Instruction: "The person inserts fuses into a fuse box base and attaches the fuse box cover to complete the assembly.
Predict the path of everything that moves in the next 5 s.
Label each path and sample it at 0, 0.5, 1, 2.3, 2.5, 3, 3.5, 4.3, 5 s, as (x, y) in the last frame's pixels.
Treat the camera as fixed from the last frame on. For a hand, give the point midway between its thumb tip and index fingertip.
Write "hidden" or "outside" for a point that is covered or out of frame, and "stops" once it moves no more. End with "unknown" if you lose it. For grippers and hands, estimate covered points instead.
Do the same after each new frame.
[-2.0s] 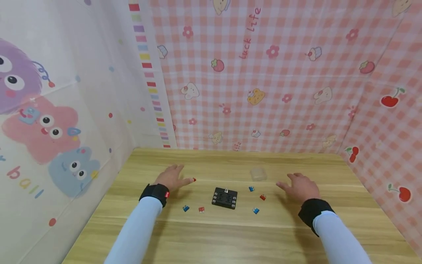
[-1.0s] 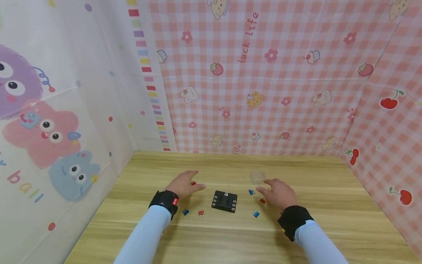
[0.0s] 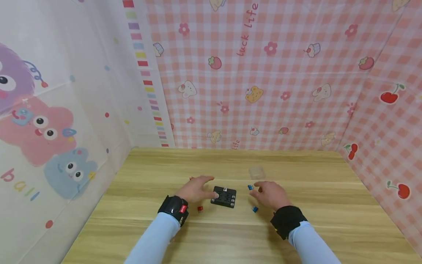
black fuse box base: (224, 197) (224, 197) hidden (223, 197) (224, 197) (224, 197) (225, 198) (229, 202) (230, 203)
blue blade fuse: (255, 209) (254, 211) (254, 208) (253, 201) (252, 198) (251, 194) (248, 194) (243, 194) (237, 194)
left hand: (215, 183) (219, 192) unknown
right hand: (250, 187) (249, 203) (253, 207) (252, 198) (251, 196) (249, 193) (246, 192) (240, 191) (235, 191)

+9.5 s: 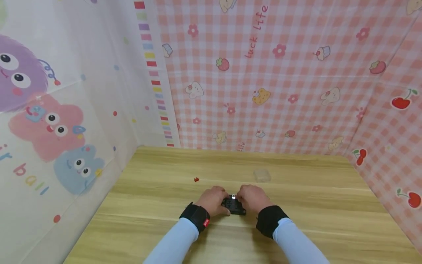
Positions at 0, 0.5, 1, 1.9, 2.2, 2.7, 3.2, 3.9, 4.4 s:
right hand: (237, 198) (238, 199) (237, 198) (236, 197) (236, 197) (239, 197) (252, 191) (266, 192) (262, 196)

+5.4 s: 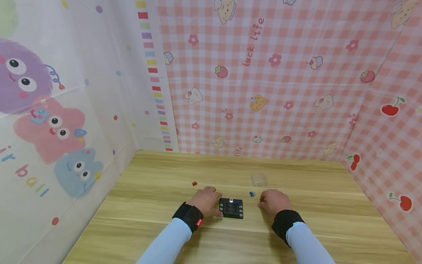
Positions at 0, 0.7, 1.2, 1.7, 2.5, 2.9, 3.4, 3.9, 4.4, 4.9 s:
red blade fuse: (262, 201) (262, 201) (262, 201) (262, 201) (263, 200) (264, 199) (263, 197) (259, 196) (252, 193) (245, 192)
right hand: (257, 200) (258, 200) (259, 200) (259, 199) (259, 198) (259, 198) (258, 196) (255, 193) (249, 191) (242, 190)

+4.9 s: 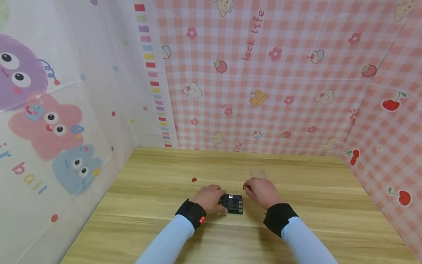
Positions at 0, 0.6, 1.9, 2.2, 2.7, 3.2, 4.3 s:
red blade fuse: (245, 188) (239, 190) (235, 196) (235, 197) (236, 198) (235, 198) hidden
right hand: (242, 186) (236, 189) (232, 195) (233, 196) (234, 196) (233, 198) (233, 200)

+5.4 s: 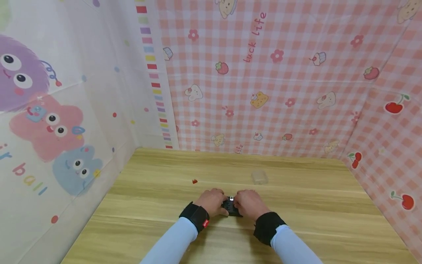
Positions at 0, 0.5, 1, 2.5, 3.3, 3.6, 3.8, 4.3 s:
left hand: (226, 204) (226, 204) (226, 204) (226, 205) (222, 202) (219, 198) (216, 196) (209, 191)
right hand: (234, 203) (234, 203) (234, 203) (234, 203) (242, 195) (245, 194) stops

